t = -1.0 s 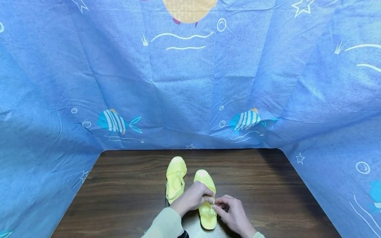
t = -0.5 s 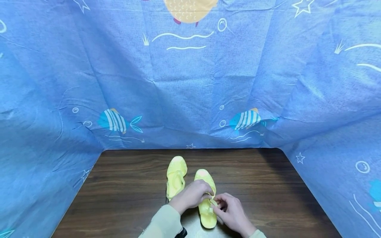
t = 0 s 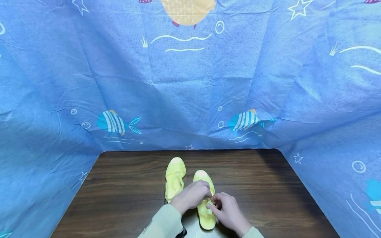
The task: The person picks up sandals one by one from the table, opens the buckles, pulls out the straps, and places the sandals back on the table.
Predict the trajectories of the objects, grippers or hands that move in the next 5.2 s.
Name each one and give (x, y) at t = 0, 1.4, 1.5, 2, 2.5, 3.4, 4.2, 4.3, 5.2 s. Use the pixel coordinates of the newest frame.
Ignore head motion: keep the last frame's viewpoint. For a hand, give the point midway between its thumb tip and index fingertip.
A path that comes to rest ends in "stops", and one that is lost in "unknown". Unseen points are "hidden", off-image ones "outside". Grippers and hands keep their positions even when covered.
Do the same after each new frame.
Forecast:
left hand: (210, 201) (211, 201) (210, 201) (207, 198) (210, 200) (200, 195) (211, 204) (211, 204) (205, 207)

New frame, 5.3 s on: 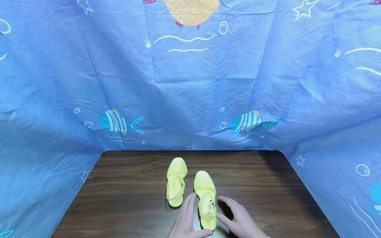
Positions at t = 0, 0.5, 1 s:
yellow sandal: (206, 200) (206, 199) (206, 189)
right hand: (217, 208) (212, 219) (211, 205)

